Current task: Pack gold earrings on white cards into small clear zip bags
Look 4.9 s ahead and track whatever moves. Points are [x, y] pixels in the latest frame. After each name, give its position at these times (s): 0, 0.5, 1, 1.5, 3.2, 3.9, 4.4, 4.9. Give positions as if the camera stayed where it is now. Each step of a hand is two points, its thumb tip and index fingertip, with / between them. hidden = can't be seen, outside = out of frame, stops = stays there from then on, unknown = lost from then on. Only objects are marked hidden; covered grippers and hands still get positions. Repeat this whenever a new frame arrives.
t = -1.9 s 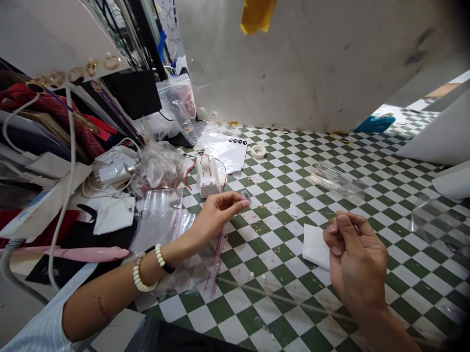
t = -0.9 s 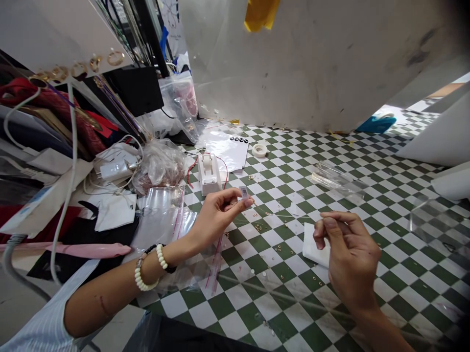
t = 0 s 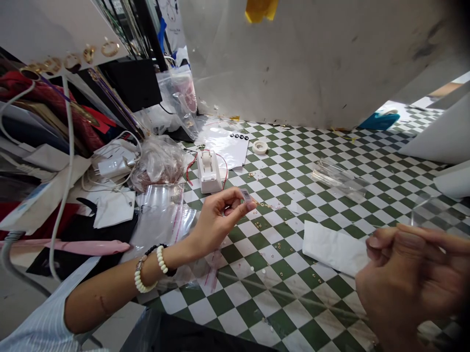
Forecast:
thin gold chain with barcode tag: [301, 215] [256, 205] [309, 216] [297, 204] [283, 202] [301, 214] [303, 219] [302, 225]
left hand: [257, 200]/[247, 210] [234, 183]/[225, 197] [262, 206]/[241, 216] [253, 195]/[236, 206] [249, 194]/[247, 199] [253, 198]/[248, 208] [253, 210]/[254, 216] [268, 228]/[273, 231]
right hand: [393, 224]/[407, 232] [285, 224]/[283, 231] [388, 227]/[395, 216] [367, 217]/[369, 216] [341, 217]/[340, 216] [374, 218]/[380, 213] unknown

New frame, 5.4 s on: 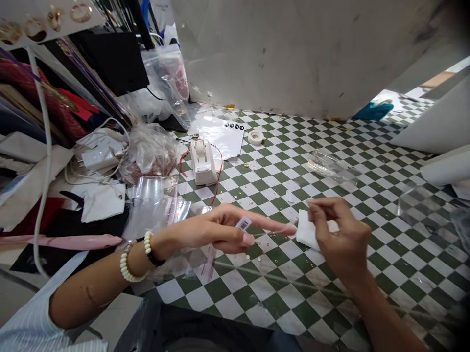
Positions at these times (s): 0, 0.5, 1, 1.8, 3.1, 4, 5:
thin gold chain with barcode tag: [283, 225] [268, 203] [260, 207] [277, 200] [278, 198] [305, 201] [309, 201]
left hand: [259, 236]/[295, 228] [251, 204]/[275, 183] [250, 198]/[262, 180] [250, 204]/[272, 196] [247, 189]/[247, 192] [256, 206]/[254, 216] [253, 199]/[251, 206]
right hand: [313, 207]/[309, 204] [282, 236]/[272, 239] [285, 242]/[272, 244] [304, 215]/[298, 217] [332, 211]/[331, 204] [407, 193]/[413, 195] [411, 199]/[424, 201]

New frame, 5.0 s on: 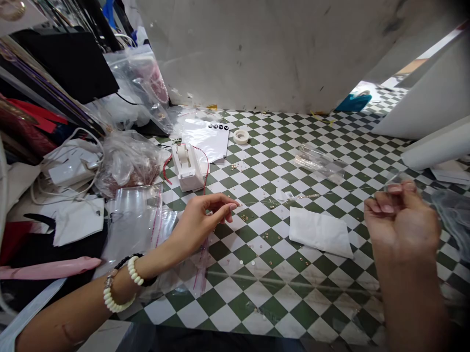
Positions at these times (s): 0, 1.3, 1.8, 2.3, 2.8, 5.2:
thin gold chain with barcode tag: [297, 198] [298, 195] [315, 198] [313, 211] [268, 223] [325, 209]
left hand: [240, 202]/[239, 209] [205, 171]/[207, 174] [205, 172]/[211, 177] [205, 175]/[212, 179] [256, 236]/[265, 200] [230, 187]/[232, 198]
right hand: [395, 187]/[406, 188] [418, 187]/[431, 188] [424, 185]/[436, 184] unknown

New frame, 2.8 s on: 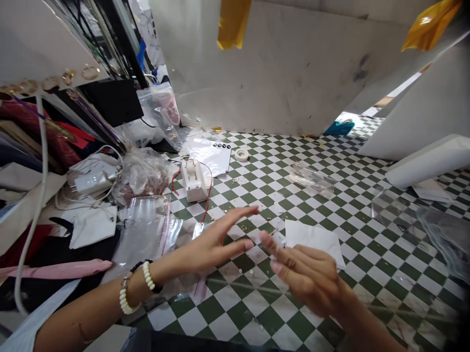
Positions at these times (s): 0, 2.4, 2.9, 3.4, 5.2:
thin gold chain with barcode tag: [263, 229] [308, 217] [318, 217] [330, 220] hidden
left hand: [252, 241]/[260, 210] [231, 198]/[232, 208] [233, 201]/[232, 209] [233, 203]/[232, 210] [249, 271]/[266, 256]

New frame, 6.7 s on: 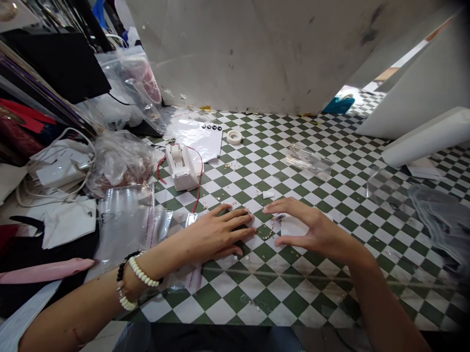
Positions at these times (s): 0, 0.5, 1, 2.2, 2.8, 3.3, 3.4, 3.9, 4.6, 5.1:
thin gold chain with barcode tag: [270, 229] [261, 233] [254, 236] [249, 235] [258, 232] [262, 230] [262, 230] [244, 222] [240, 224] [244, 227]
left hand: [245, 249]/[256, 231] [239, 230]/[244, 230] [252, 246]/[263, 218] [242, 228]/[238, 232] [238, 222]/[237, 226] [240, 221]/[236, 225] [239, 219]/[236, 225] [237, 218]/[233, 224] [228, 204]/[228, 210] [241, 223]/[241, 227]
right hand: [275, 239]/[264, 214] [267, 233]/[270, 242] [262, 233]/[257, 234] [256, 230]/[260, 234] [274, 233]/[280, 238] [285, 229]/[292, 236] [285, 228]/[289, 232] [247, 230]/[245, 224] [247, 226]/[247, 231] [248, 226]/[250, 232]

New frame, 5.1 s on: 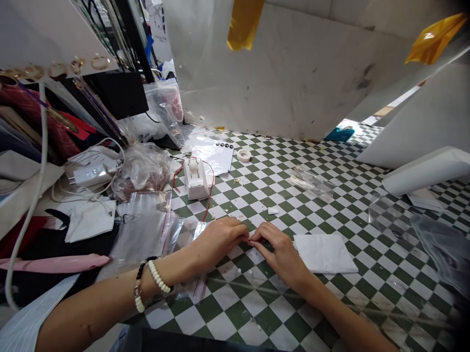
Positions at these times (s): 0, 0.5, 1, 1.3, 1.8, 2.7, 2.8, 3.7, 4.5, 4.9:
thin gold chain with barcode tag: [249, 241] [247, 234] [254, 238] [253, 236] [260, 238] [253, 218] [252, 216] [258, 240] [257, 243] [267, 232]
left hand: [246, 236]/[245, 241] [232, 216]/[233, 222] [246, 231]/[255, 217] [244, 234]/[250, 238] [251, 232]/[243, 238] [236, 197]/[233, 210] [231, 192]/[229, 204] [255, 241]/[257, 242] [256, 241]/[251, 250] [254, 231]/[254, 241]
right hand: [253, 240]/[254, 246] [257, 238]/[257, 244] [259, 238]/[257, 244] [260, 237]/[259, 244] [266, 233]/[266, 241] [273, 227]/[268, 233] [274, 227]/[268, 233] [263, 242]/[260, 250] [261, 246]/[264, 256] [282, 224]/[276, 228]

